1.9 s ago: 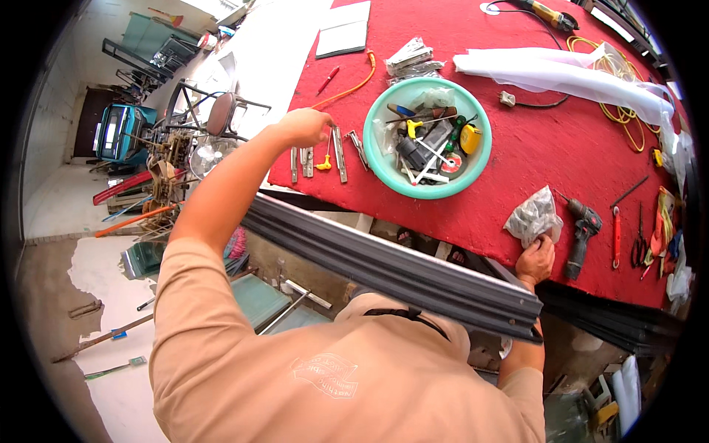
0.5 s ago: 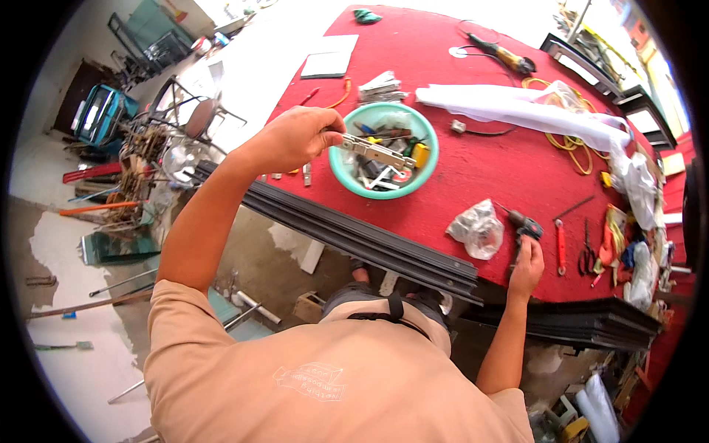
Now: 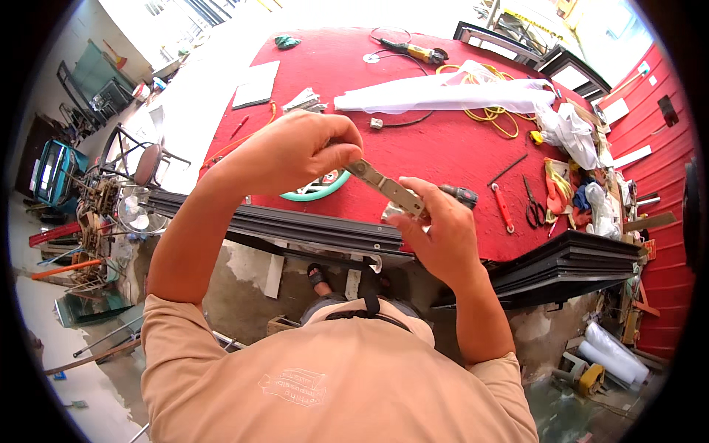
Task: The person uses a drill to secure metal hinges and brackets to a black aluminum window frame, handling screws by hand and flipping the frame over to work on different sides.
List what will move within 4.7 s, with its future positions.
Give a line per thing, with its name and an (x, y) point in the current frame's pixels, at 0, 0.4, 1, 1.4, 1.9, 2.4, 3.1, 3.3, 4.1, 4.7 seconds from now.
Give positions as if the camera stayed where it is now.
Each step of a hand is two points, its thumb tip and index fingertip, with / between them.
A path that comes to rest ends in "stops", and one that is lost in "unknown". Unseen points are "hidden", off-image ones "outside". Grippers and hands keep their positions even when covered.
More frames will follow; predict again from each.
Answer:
metal friction hinge: (387, 187) (379, 176) (382, 191) (406, 178) (418, 190) (421, 196) (426, 208) (442, 238) (460, 241) (456, 242)
left hand: (351, 154)/(344, 153) (377, 163)/(385, 157) (385, 198)/(389, 192) (412, 201)/(413, 198) (423, 215)/(416, 213) (385, 220)/(379, 228) (410, 251)/(393, 251) (430, 273)/(418, 264) (401, 256)/(402, 240) (390, 247)/(391, 243)
right hand: (390, 216)/(404, 185) (393, 221)/(393, 208) (396, 226)/(397, 222) (410, 219)/(427, 237) (412, 238)/(432, 256) (453, 228)/(465, 244) (443, 258)/(437, 246) (427, 274)/(424, 254) (477, 251)/(456, 260) (477, 249)/(457, 257)

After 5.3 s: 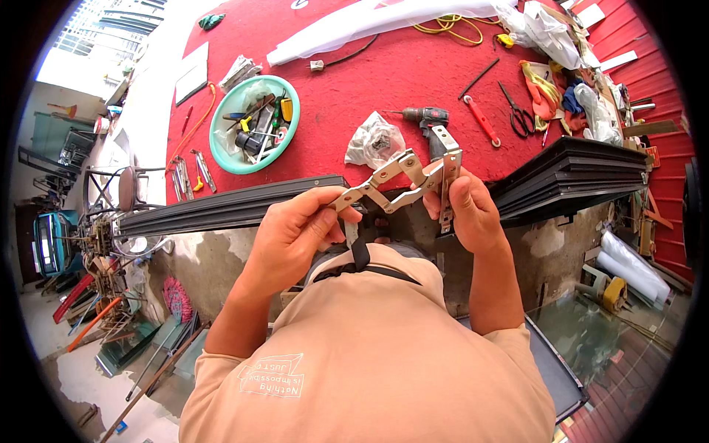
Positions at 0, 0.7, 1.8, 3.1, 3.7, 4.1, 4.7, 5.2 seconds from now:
metal friction hinge: (410, 179) (417, 191) (513, 129) (410, 134) (426, 135) (411, 139) (257, 207) (212, 203)
black aluminum window frame: (227, 208) (227, 208) (227, 208) (227, 208) (228, 186) (214, 185) (153, 242) (156, 309)
left hand: (332, 212)/(348, 194) (361, 234)/(370, 223) unknown
right hand: (465, 182)/(415, 179) (453, 186)/(433, 186) (543, 137)/(518, 133) (432, 136)/(413, 144) (435, 142)/(408, 134) (422, 167)/(400, 144) (268, 202)/(245, 206) (223, 198)/(213, 215)

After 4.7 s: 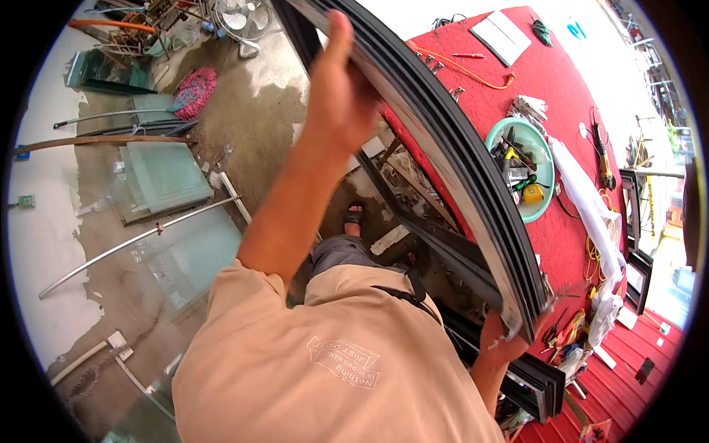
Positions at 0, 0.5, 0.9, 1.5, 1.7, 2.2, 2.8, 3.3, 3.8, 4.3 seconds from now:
metal friction hinge: (543, 305) (505, 222) (500, 210) (508, 212) (513, 219) (518, 241) (485, 305) (507, 328) (549, 341) (545, 339)
black aluminum window frame: (443, 155) (231, 131) (170, 126) (180, 123) (197, 127) (284, 235) (338, 253) (379, 248) (430, 188) (445, 187)
left hand: (332, 22)/(384, 31) outside (150, 6)/(164, 25) (101, 65)/(110, 90) (89, 112)/(97, 120) (219, 233)/(209, 199) (337, 260)/(366, 231) (422, 253)/(429, 235) (491, 217)/(486, 202) (519, 245)/(527, 222)
right hand: (549, 313)/(540, 294) (516, 239)/(498, 232) (512, 226)/(496, 223) (518, 228)/(505, 224) (519, 230)/(506, 226) (524, 251)/(510, 247) (489, 312)/(477, 302) (506, 337)/(498, 330) (543, 349)/(536, 348) (540, 345)/(532, 347)

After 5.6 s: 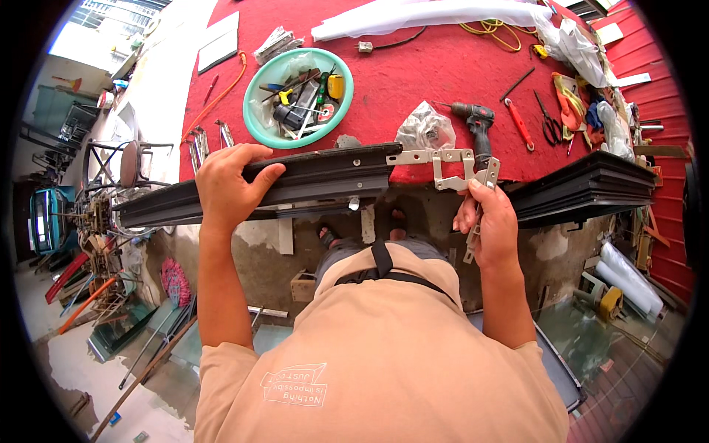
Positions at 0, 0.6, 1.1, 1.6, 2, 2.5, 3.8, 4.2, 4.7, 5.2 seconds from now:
metal friction hinge: (459, 173) (398, 179) (372, 182) (378, 181) (384, 181) (377, 185) stops
black aluminum window frame: (271, 183) (270, 186) (267, 186) (271, 185) (268, 186) (260, 188) (268, 186) (313, 173) (331, 170) (345, 170)
left hand: (284, 166)/(265, 156) (282, 165)/(266, 155) (281, 165)/(267, 156) (278, 166)/(264, 158) (281, 166)/(264, 158) (274, 167)/(258, 159) (270, 164)/(257, 148) (269, 190)/(240, 157) (267, 209)/(233, 168) (316, 204)/(275, 164)
right hand: (475, 180)/(465, 193) (417, 186)/(403, 199) (391, 190)/(387, 215) (387, 191)/(384, 216) (427, 174)/(397, 203) (412, 184)/(414, 170) (432, 176)/(434, 166) (401, 180)/(404, 152) (377, 176)/(364, 173) (376, 169)/(366, 167)

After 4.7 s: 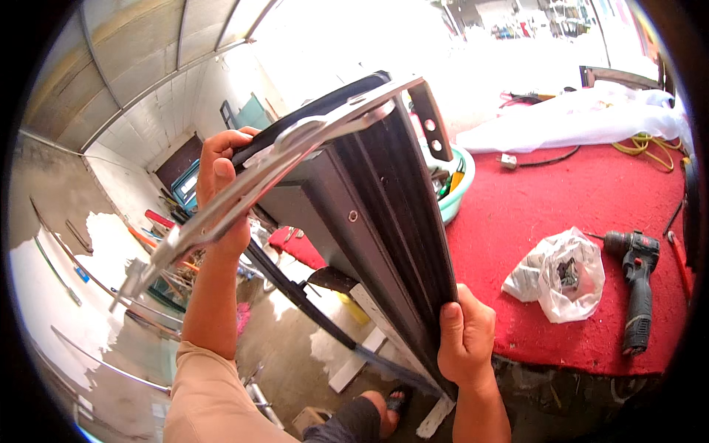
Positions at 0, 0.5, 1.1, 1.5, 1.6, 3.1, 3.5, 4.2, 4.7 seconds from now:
black aluminum window frame: (354, 221) (367, 216) (368, 231) (367, 236) (367, 236) (289, 218) (289, 235) (281, 237) (271, 220)
left hand: (219, 164)/(247, 136) (252, 184)/(258, 122) (276, 157)/(275, 115) (253, 138)/(269, 121) (246, 136)/(267, 120) (283, 217)/(301, 175) (261, 191)/(265, 165) (264, 189)/(265, 168) (300, 148)/(309, 133)
right hand: (443, 300)/(432, 295) (447, 284)/(438, 286) (442, 280)/(439, 279) (441, 279)/(438, 278) (440, 279)/(438, 278) (580, 295)/(580, 292) (582, 301)/(589, 298) stops

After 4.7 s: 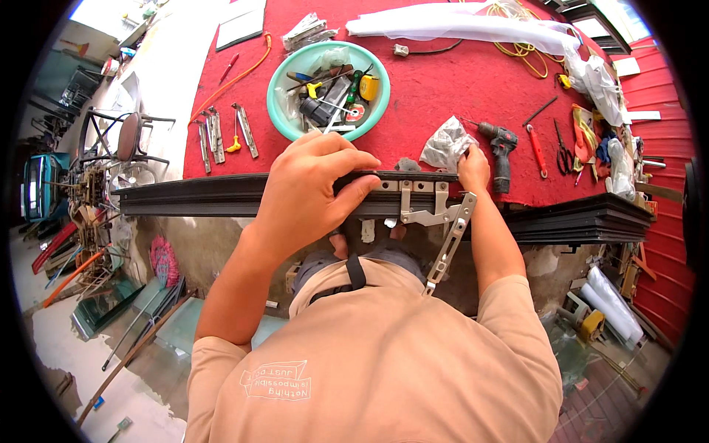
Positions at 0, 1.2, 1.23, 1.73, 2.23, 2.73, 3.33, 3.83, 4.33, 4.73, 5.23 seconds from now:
cordless drill: (501, 150) (501, 150) (501, 150) (501, 150) (501, 150) (492, 141) (545, 195) (513, 242) (512, 243) (508, 236) (516, 235)
small metal screw: hidden (526, 128) (526, 127) (375, 245) (340, 231) (299, 113) (301, 106) (367, 194) (364, 189) (356, 193) (363, 203)
left hand: (365, 177)/(368, 165) (209, 266)/(201, 254) (212, 265)/(205, 252) (285, 243)/(272, 220) (339, 227)/(329, 224) (296, 120)/(301, 110) (303, 115)/(300, 109) (364, 200)/(368, 193) (358, 192)/(366, 186) (382, 202)/(386, 199) (360, 201)/(388, 210)
right hand: (462, 153)/(468, 152) (515, 135)/(504, 142) (517, 135)/(505, 143) (383, 250)/(387, 243) (466, 176)/(460, 179) (483, 161)/(500, 159) (533, 215)/(528, 188) (480, 272)/(502, 246) (480, 272)/(496, 247) (475, 277)/(498, 237) (482, 274)/(505, 232)

